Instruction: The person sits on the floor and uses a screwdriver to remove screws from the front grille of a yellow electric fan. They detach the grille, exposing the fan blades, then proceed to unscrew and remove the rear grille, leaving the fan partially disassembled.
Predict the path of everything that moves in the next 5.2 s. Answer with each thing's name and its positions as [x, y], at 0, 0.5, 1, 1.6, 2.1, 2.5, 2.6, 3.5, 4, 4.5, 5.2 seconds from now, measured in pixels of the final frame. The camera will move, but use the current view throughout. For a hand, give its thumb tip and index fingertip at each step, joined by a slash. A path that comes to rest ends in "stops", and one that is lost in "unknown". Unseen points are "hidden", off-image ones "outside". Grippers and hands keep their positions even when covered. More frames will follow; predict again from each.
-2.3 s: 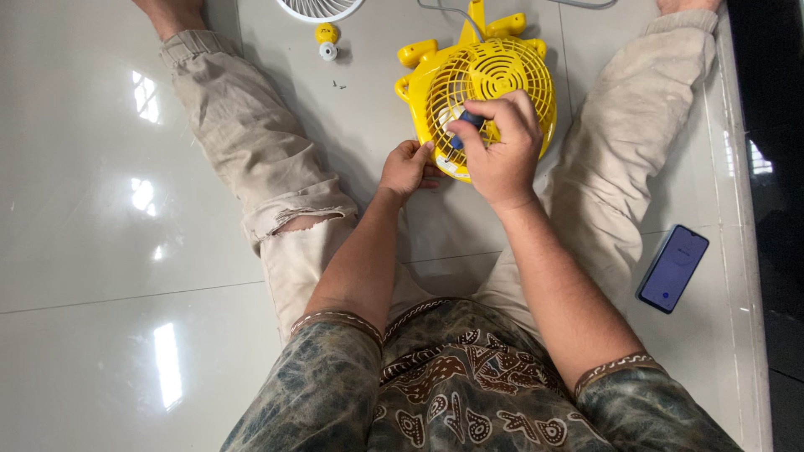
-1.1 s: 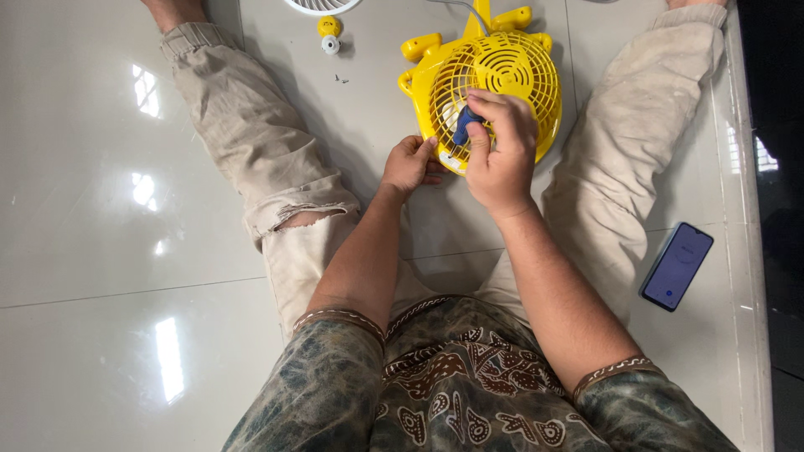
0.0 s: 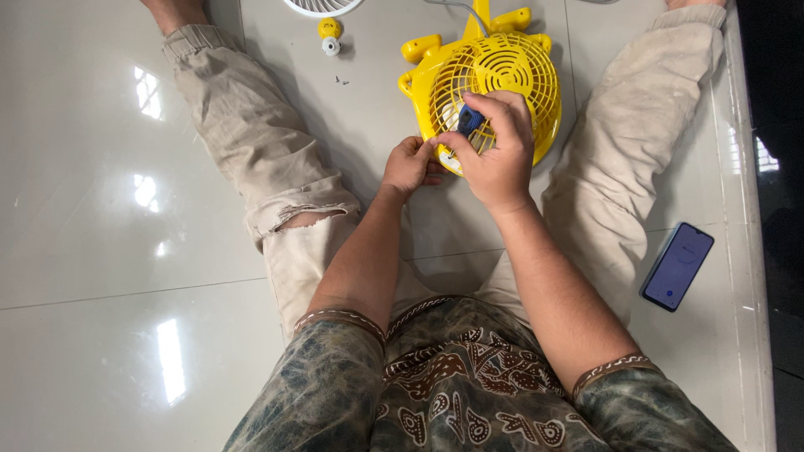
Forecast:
yellow electric fan: [487, 94] [485, 103] [496, 107] [492, 110] [484, 106] [489, 105] [491, 105] [481, 107] stops
blue-handled screwdriver: [467, 124] [535, 140] [545, 172] [550, 164] [477, 153] [464, 138] [465, 137] [520, 163] [489, 178] [501, 176] [510, 163]
left hand: [434, 138]/[437, 146] [427, 151]/[418, 158] [448, 178]/[447, 164] [439, 185]/[430, 169] [452, 187]/[431, 171] [430, 186]/[430, 170] [428, 186]/[428, 168] outside unknown
right hand: [445, 133]/[470, 100] [558, 130]/[588, 102] [582, 152]/[609, 129] [566, 156]/[604, 133] [473, 152]/[500, 128] [478, 140]/[478, 122] [464, 146]/[477, 122] [538, 155]/[565, 136] [500, 162]/[520, 139] [528, 156]/[554, 132] [550, 135]/[558, 118]

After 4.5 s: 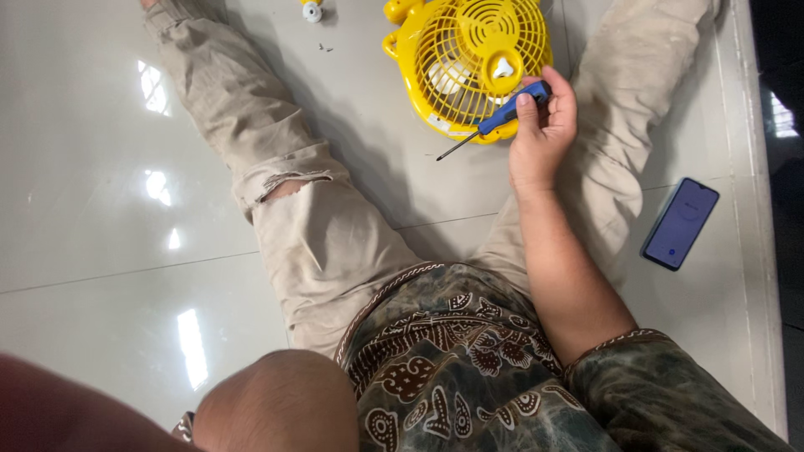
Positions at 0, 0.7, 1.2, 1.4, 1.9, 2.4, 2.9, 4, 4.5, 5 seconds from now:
yellow electric fan: [474, 63] [474, 63] [471, 61] [463, 49] [464, 55] [465, 53] [462, 53] [483, 52] stops
blue-handled screwdriver: [498, 119] [505, 109] [524, 134] [499, 150] [520, 110] [500, 101] [482, 96] [510, 142] stops
right hand: [522, 96]/[545, 70] [542, 76]/[549, 62] [558, 86]/[545, 78] [528, 97]/[521, 89] [545, 89]/[563, 78] [489, 109]/[522, 81] [461, 101]/[490, 75] [546, 95]/[538, 102] stops

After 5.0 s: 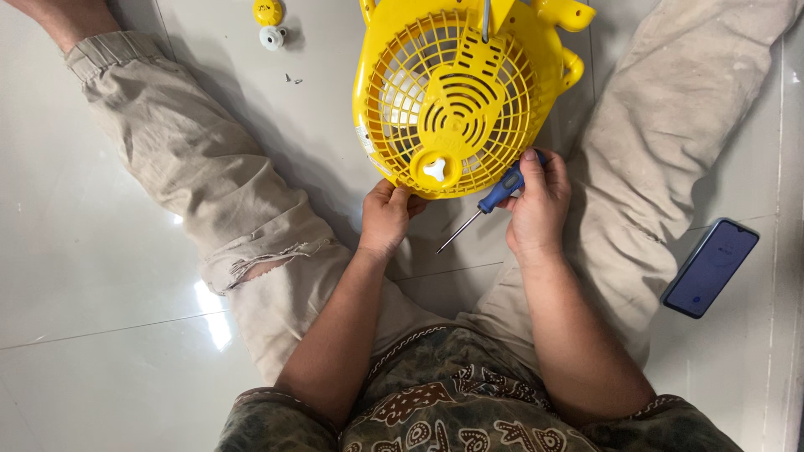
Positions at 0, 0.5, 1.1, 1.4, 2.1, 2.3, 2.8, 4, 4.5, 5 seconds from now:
yellow electric fan: [457, 93] [459, 93] [459, 94] [457, 95] [433, 100] [434, 99] [431, 100] [427, 103] [436, 97] [439, 102]
blue-handled screwdriver: [492, 198] [493, 198] [493, 197] [491, 201] [455, 192] [434, 188] [420, 200] [421, 193] stops
right hand: [533, 151]/[523, 151] [532, 151]/[524, 150] [532, 152]/[523, 150] [529, 153]/[522, 150] [452, 186]/[479, 163] [423, 184]/[444, 161] [408, 199]/[434, 183] [412, 185]/[434, 176] [407, 184]/[431, 171] [426, 175]/[428, 156]

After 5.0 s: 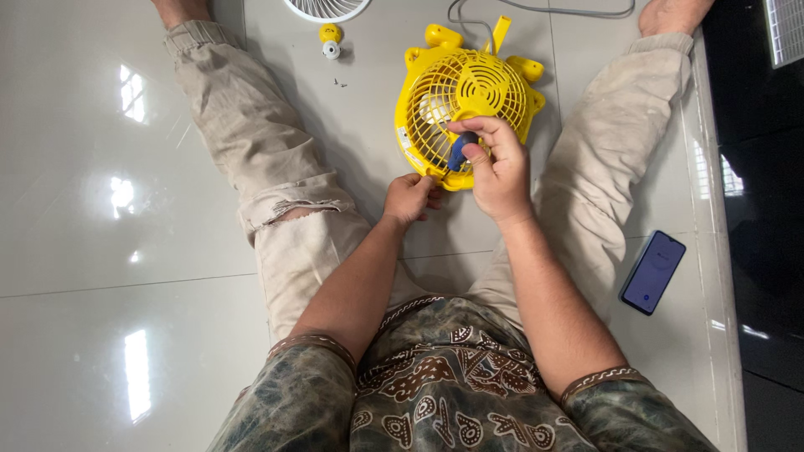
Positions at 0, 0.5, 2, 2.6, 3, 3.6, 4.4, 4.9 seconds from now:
yellow electric fan: [467, 112] [468, 109] [468, 110] [469, 111] [469, 114] [467, 113] [467, 113] [461, 144]
blue-handled screwdriver: [460, 152] [464, 145] [465, 147] [468, 143] [466, 144] [462, 153] [467, 153] [479, 152]
left hand: [432, 179]/[438, 188] [433, 178]/[438, 188] [433, 179]/[438, 189] [433, 178]/[438, 189] [435, 178]/[438, 190] [434, 179]/[438, 190] [434, 173]/[439, 186] [461, 198]/[440, 170]
right hand: [464, 140]/[468, 126] [458, 135]/[475, 118] [465, 138]/[475, 124] [470, 139]/[480, 127] [469, 140]/[477, 125] [457, 157]/[469, 143] [465, 145]/[483, 137] [470, 145]/[492, 135]

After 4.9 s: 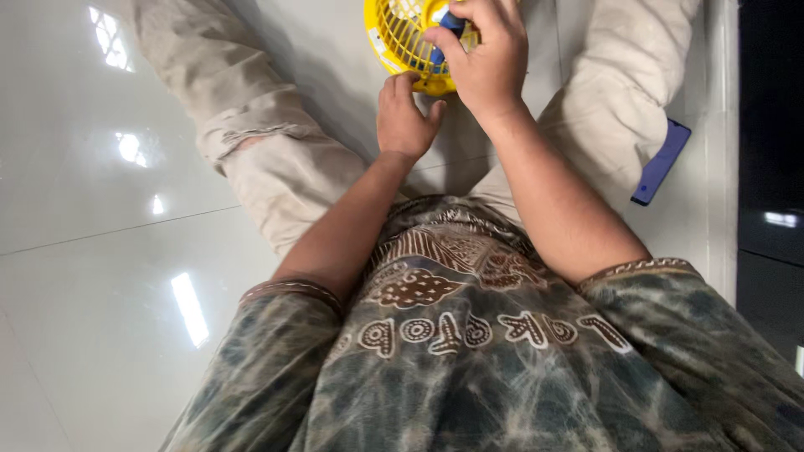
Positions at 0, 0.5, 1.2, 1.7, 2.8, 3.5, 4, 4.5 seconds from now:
yellow electric fan: [427, 35] outside outside outside [449, 0] [447, 2] outside outside
blue-handled screwdriver: [445, 38] [446, 49] [457, 48] [445, 37] [447, 34] [454, 36] stops
left hand: [440, 109]/[414, 79] [418, 126]/[418, 86] [421, 136]/[419, 91] [432, 98]/[421, 71] [420, 88]/[427, 106] [419, 83]/[425, 102] stops
right hand: [433, 30]/[456, 11] [438, 51]/[458, 24] [452, 49]/[464, 23] [442, 43]/[452, 13] [452, 33]/[461, 1] [452, 42]/[474, 5] [446, 39]/[466, 7] [450, 34]/outside

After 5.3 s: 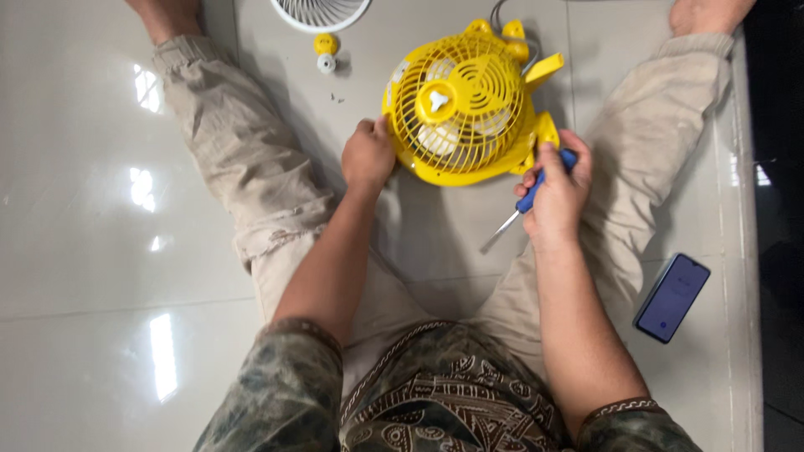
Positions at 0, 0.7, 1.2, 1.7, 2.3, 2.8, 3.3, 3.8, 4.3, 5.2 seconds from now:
yellow electric fan: [460, 108] [459, 125] [455, 118] [457, 117] [448, 116] [453, 118] [453, 124] [454, 123] [466, 108] [479, 85]
blue-handled screwdriver: [530, 197] [505, 184] [527, 227] [530, 230] [513, 194] [527, 180] [543, 168] [539, 121] [518, 75] [542, 110]
left hand: [384, 121]/[379, 133] [388, 137]/[388, 143] [383, 131]/[388, 137] [382, 136]/[384, 131] [373, 144]/[378, 134] [383, 154]/[386, 147] [401, 166]/[401, 168] [385, 138]/[385, 150] [417, 155]/[415, 157] [423, 127]/[424, 149]
right hand: [549, 146]/[562, 131] [495, 186]/[510, 154] [510, 186]/[516, 166] [521, 191]/[513, 164] [484, 200]/[498, 172] [501, 191]/[511, 163] [522, 175]/[531, 152] [538, 105]/[544, 79] [502, 56]/[516, 35] [543, 84]/[567, 65]

